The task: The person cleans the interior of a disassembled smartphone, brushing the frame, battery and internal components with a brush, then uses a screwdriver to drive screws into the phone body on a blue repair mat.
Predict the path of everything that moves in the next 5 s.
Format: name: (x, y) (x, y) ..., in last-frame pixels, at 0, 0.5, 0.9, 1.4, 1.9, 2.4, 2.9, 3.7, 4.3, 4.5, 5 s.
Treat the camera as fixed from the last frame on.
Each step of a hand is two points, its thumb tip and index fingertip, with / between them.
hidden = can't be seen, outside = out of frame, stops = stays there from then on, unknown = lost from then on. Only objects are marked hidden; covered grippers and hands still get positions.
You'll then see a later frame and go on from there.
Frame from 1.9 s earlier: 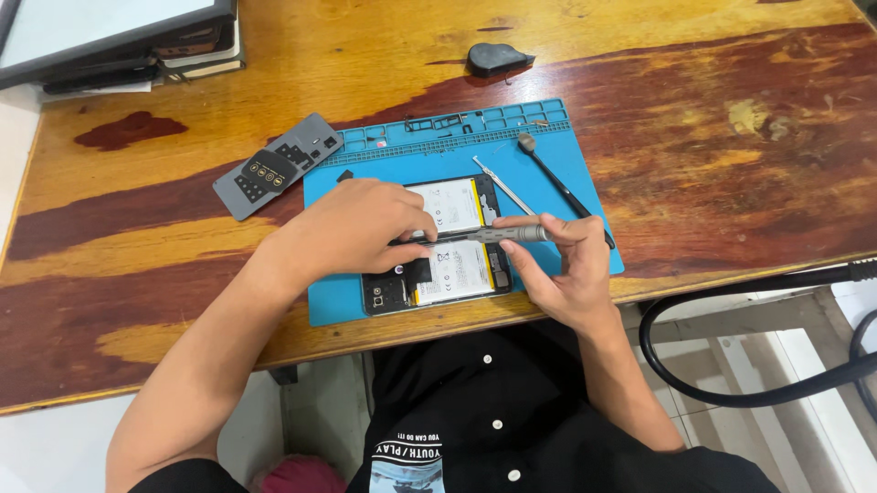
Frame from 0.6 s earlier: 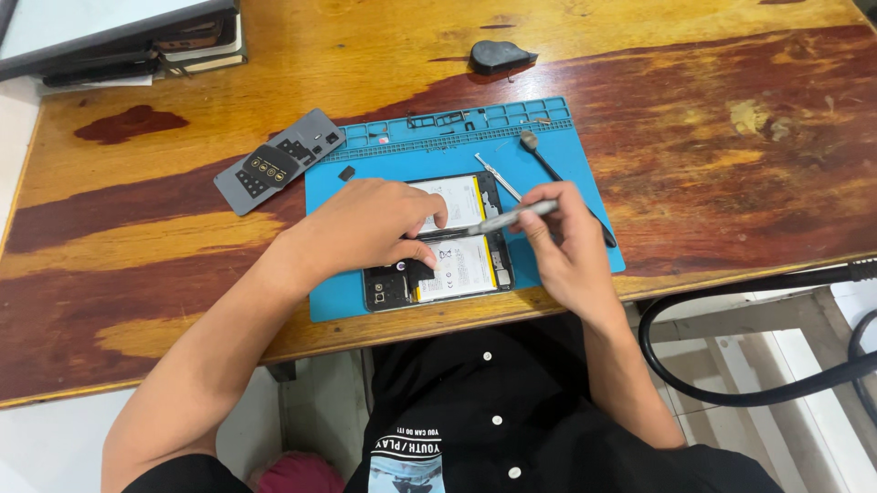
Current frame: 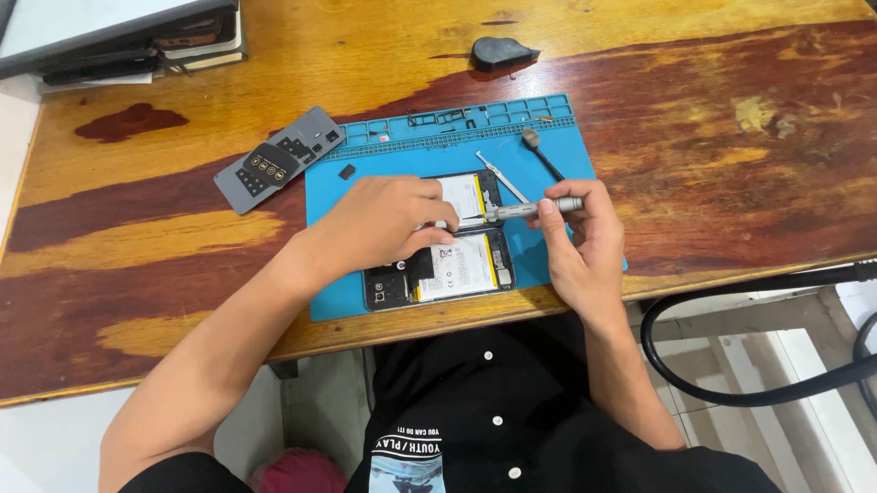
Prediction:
silver precision screwdriver: (530, 210) (530, 213) (519, 223) (537, 214) (539, 217) (540, 222) (555, 224) (532, 222) (525, 224) (518, 221) (518, 220)
left hand: (448, 241)/(448, 232) (443, 226)/(448, 221) (436, 243)/(448, 231) (442, 231)/(449, 230) (459, 194)/(449, 204) (463, 207)/(455, 209) (491, 250)/(486, 229) (490, 297)/(491, 242) (486, 286)/(495, 233) (455, 192)/(468, 180) (428, 156)/(434, 145)
right hand: (541, 203)/(549, 193) (539, 205)/(547, 195) (528, 214)/(533, 207) (547, 203)/(555, 197) (549, 220)/(565, 210) (542, 226)/(586, 205) (556, 225)/(605, 218) (525, 229)/(553, 206) (516, 234)/(542, 209) (513, 237)/(535, 205) (511, 235)/(539, 202)

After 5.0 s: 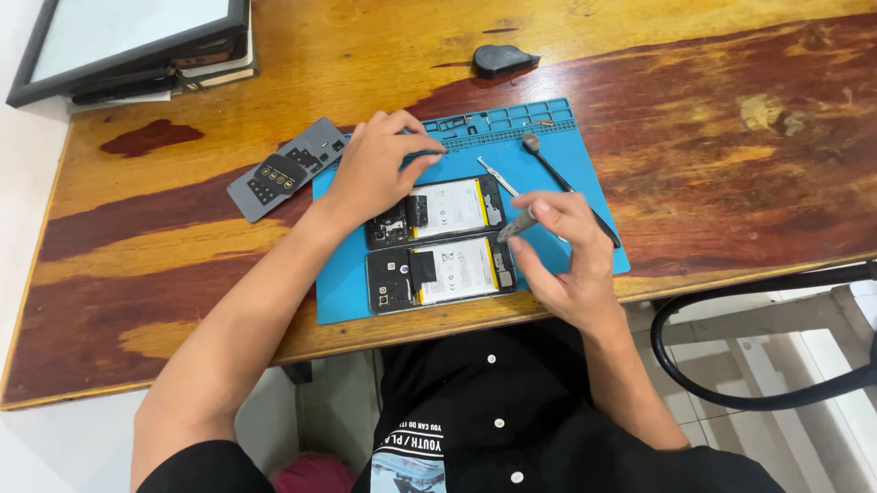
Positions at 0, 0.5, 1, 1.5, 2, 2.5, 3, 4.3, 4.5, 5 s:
silver precision screwdriver: (521, 223) (523, 223) (525, 224) (522, 227) (517, 226) (518, 220) (526, 215) (558, 205) (566, 205) (575, 203)
left hand: (433, 162)/(439, 152) (443, 167)/(441, 158) (453, 169)/(461, 153) (475, 173)/(482, 166) (481, 172)/(477, 165) (489, 166)/(482, 160) (493, 170)/(486, 162) (476, 159)/(476, 155) (477, 169)/(480, 162) (481, 157)/(475, 152)
right hand: (515, 238)/(539, 205) (522, 236)/(542, 201) (525, 236)/(546, 207) (521, 240)/(543, 207) (514, 241)/(532, 211) (501, 229)/(526, 205) (512, 227)/(534, 205) (543, 214)/(589, 179) (557, 208)/(610, 177) (568, 203)/(621, 180)

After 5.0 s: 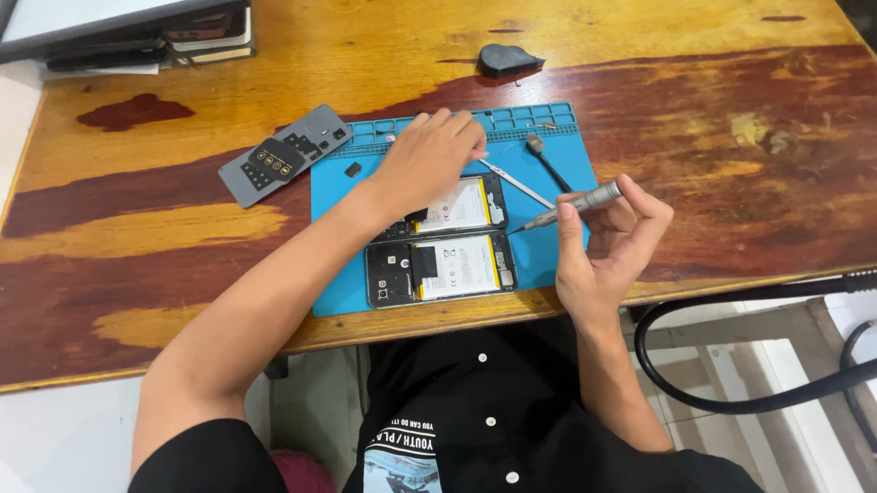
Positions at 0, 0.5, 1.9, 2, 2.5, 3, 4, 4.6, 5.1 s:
silver precision screwdriver: (571, 207) (600, 219) (564, 226) (555, 227) (540, 226) (535, 226) (539, 222) stops
left hand: (479, 155)/(473, 150) (519, 179)/(508, 197) (507, 220)/(500, 250) (509, 228)/(503, 256) (511, 230)/(496, 252) (472, 141)/(473, 157) (428, 157)/(427, 151) (435, 149)/(423, 145) (436, 163)/(430, 150)
right hand: (565, 206)/(618, 186) (596, 219)/(657, 233) (552, 229)/(606, 208) (542, 232)/(588, 206) (526, 232)/(563, 201) (532, 240)/(552, 208) (527, 231)/(557, 197) stops

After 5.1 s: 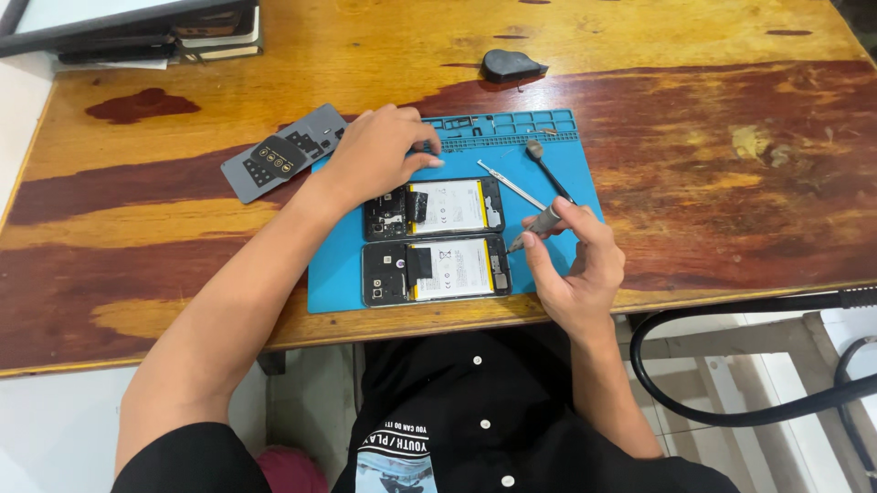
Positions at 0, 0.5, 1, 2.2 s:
silver precision screwdriver: (540, 225) (538, 225) (540, 224) (570, 224)
left hand: (438, 166)/(432, 153) (440, 156)/(431, 152) (439, 142)/(420, 139) (502, 188)/(492, 211)
right hand: (525, 235)/(559, 199) (523, 234)/(556, 199) (522, 234)/(556, 198) (567, 229)/(620, 240)

